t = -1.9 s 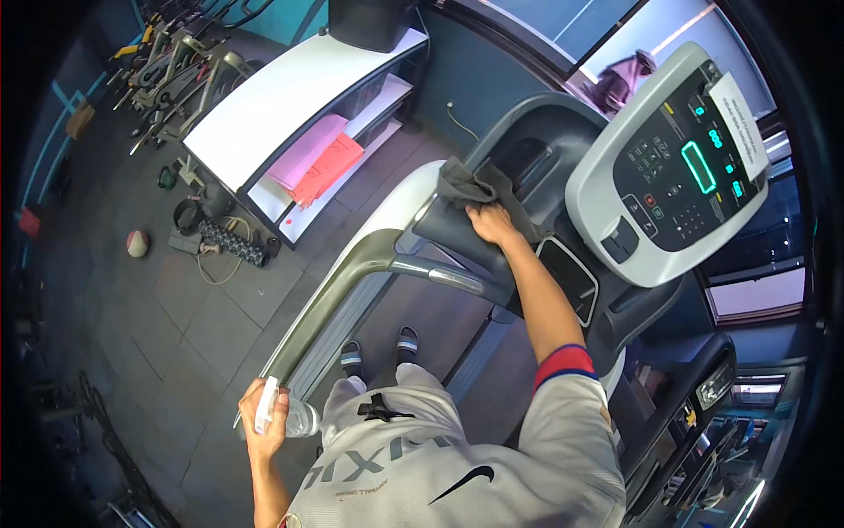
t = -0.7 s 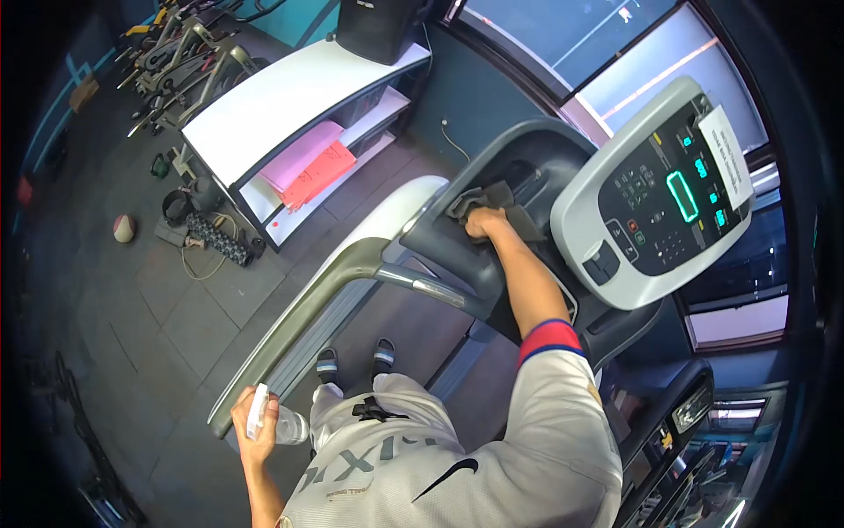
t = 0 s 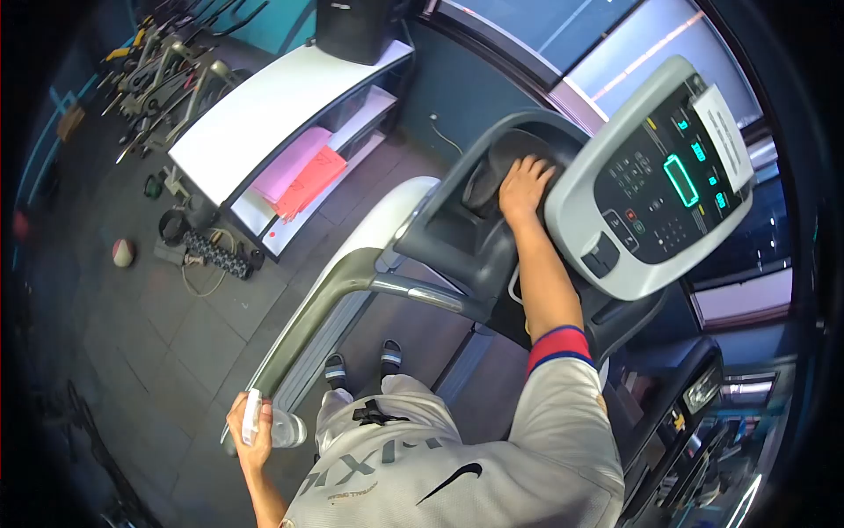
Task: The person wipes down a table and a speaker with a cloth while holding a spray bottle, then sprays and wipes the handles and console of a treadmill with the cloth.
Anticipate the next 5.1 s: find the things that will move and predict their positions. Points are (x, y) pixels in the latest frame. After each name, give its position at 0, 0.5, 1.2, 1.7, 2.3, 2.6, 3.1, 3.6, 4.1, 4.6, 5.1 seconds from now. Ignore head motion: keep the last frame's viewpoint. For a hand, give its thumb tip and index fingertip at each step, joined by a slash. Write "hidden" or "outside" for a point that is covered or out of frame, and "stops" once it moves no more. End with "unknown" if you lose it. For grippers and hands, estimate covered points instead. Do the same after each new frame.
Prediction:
dark grey cloth: (506, 161) (486, 210) (420, 240) (361, 301) (507, 265) (530, 280) (551, 274) (552, 272) (556, 290) (554, 289) (545, 294)
clear spray bottle with white trigger: (278, 426) (289, 422) (267, 441) (276, 443) (279, 448) (286, 445) (399, 426) (504, 414) (477, 410) (456, 401) (425, 369)
left hand: (267, 406)/(266, 409) (286, 403)/(282, 402) (265, 429)/(259, 422) (278, 433)/(273, 421) (282, 434)/(276, 425) (286, 430)/(278, 421) (414, 412)/(388, 401) (515, 396)/(490, 393) (484, 394)/(460, 395) (460, 385)/(444, 385) (428, 353)/(416, 352)
right hand: (509, 172)/(518, 164) (454, 213)/(459, 211) (399, 255)/(410, 243) (376, 313)/(390, 304) (476, 261)/(486, 256) (537, 304)/(544, 296) (516, 266)/(527, 248) (541, 268)/(539, 249) (544, 315)/(544, 290) (553, 303)/(547, 297) (541, 302)/(543, 309)

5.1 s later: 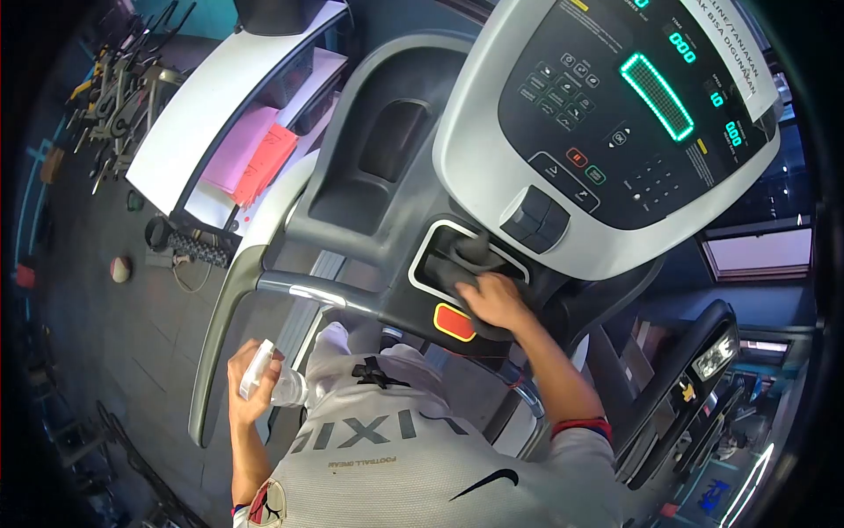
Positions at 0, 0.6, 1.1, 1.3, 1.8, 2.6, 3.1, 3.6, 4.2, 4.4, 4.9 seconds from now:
dark grey cloth: (471, 272) (474, 259) (577, 278) (557, 291) (476, 299) (499, 311) (663, 301) (620, 364) (624, 439) (629, 435) (641, 420)
clear spray bottle with white trigger: (281, 383) (271, 352) (334, 382) (369, 397) (453, 385) (380, 407) (368, 416) (597, 368) (564, 353) (542, 369) (528, 361)
left hand: (278, 368)/(276, 364) (276, 337)/(272, 335) (341, 367)/(327, 361) (381, 385)/(362, 374) (468, 372)/(459, 361) (387, 384)/(376, 383) (374, 395)/(361, 394) (639, 337)/(625, 336) (609, 319)/(603, 320) (593, 345)/(587, 342) (582, 342)/(569, 337)
right hand: (459, 285)/(473, 291) (438, 271)/(447, 257) (555, 279)/(571, 262) (540, 302)/(553, 273) (440, 302)/(443, 296) (472, 337)/(477, 312) (652, 311)/(665, 298) (632, 379)/(625, 363) (630, 458)/(626, 444) (634, 456)/(633, 440) (644, 442)/(647, 427)

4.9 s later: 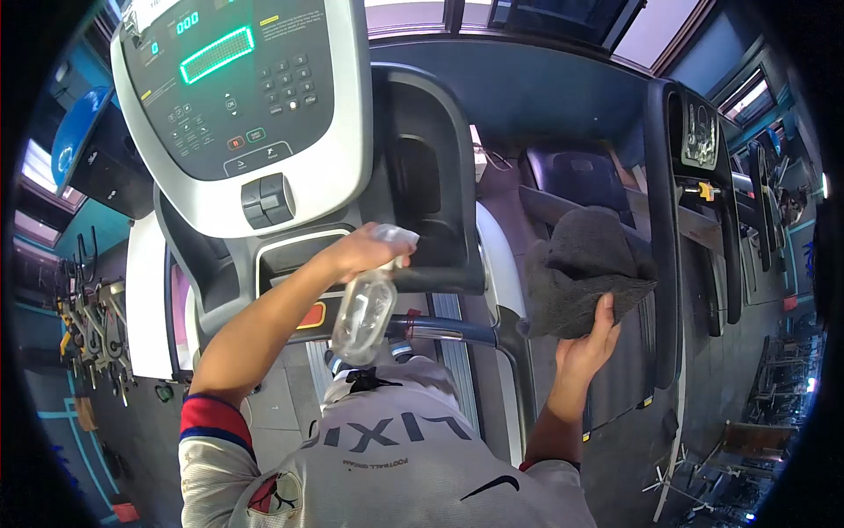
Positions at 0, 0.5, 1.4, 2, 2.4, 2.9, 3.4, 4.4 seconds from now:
dark grey cloth: (584, 272) (432, 112) (454, 174) (415, 145) (414, 189) (424, 230) (441, 236) (478, 242)
clear spray bottle with white trigger: (365, 306) (246, 383) (232, 412) (233, 408) (239, 423) (221, 441) (231, 472) (296, 442)
left hand: (412, 248)/(407, 253) (235, 358)/(247, 357) (196, 385)/(203, 379) (196, 388)/(206, 384) (208, 400)/(215, 395) (200, 421)/(213, 416) (212, 453)/(226, 453) (269, 423)/(276, 419)
right hand: (609, 298)/(609, 273) (405, 146)/(408, 114) (438, 182)/(449, 144) (345, 153)/(355, 115) (359, 200)/(384, 162) (402, 253)/(424, 248) (422, 238)/(433, 229) (447, 240)/(478, 206)

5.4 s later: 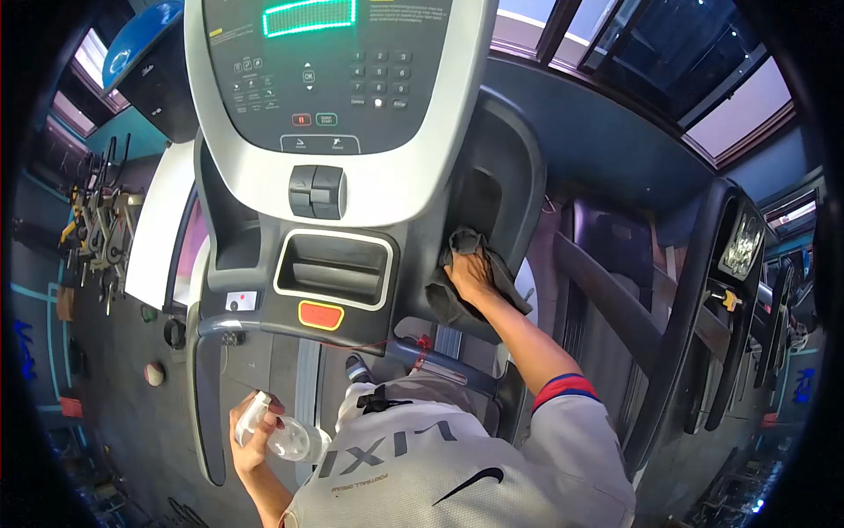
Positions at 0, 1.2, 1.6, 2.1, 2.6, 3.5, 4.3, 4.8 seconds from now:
dark grey cloth: (472, 275) (508, 301) (503, 357) (504, 405) (486, 468) (463, 522) (451, 519) (544, 506)
clear spray bottle with white trigger: (287, 434) (297, 420) (285, 439) (254, 517) outside outside outside outside
left hand: (271, 419)/(279, 414) (280, 402)/(286, 397) (280, 431)/(281, 422) (251, 512)/(255, 503) outside outside outside outside
right hand: (441, 267)/(451, 249) (506, 276)/(518, 258) (468, 397)/(483, 366) (507, 418)/(509, 411) (466, 474)/(492, 462) outside/(462, 513) outside/(458, 507) (566, 504)/(548, 504)

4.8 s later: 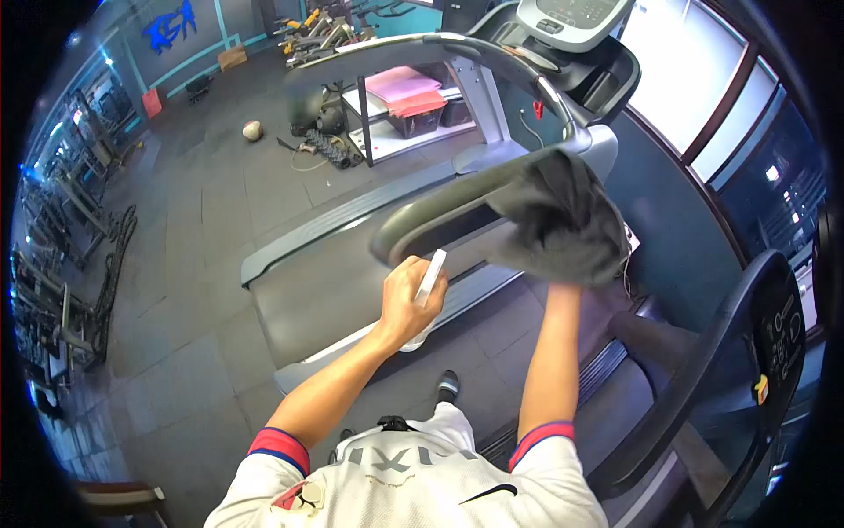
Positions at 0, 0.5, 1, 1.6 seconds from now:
dark grey cloth: (561, 218) (630, 286) (581, 170) (457, 186)
clear spray bottle with white trigger: (421, 314) (540, 234) (383, 363) (301, 388)
left hand: (443, 276)/(438, 277) (551, 214)/(543, 219) (391, 342)/(385, 347) (304, 365)/(301, 371)
right hand: (598, 212)/(576, 187) (662, 289)/(649, 274) (573, 162)/(589, 159) (444, 181)/(463, 181)

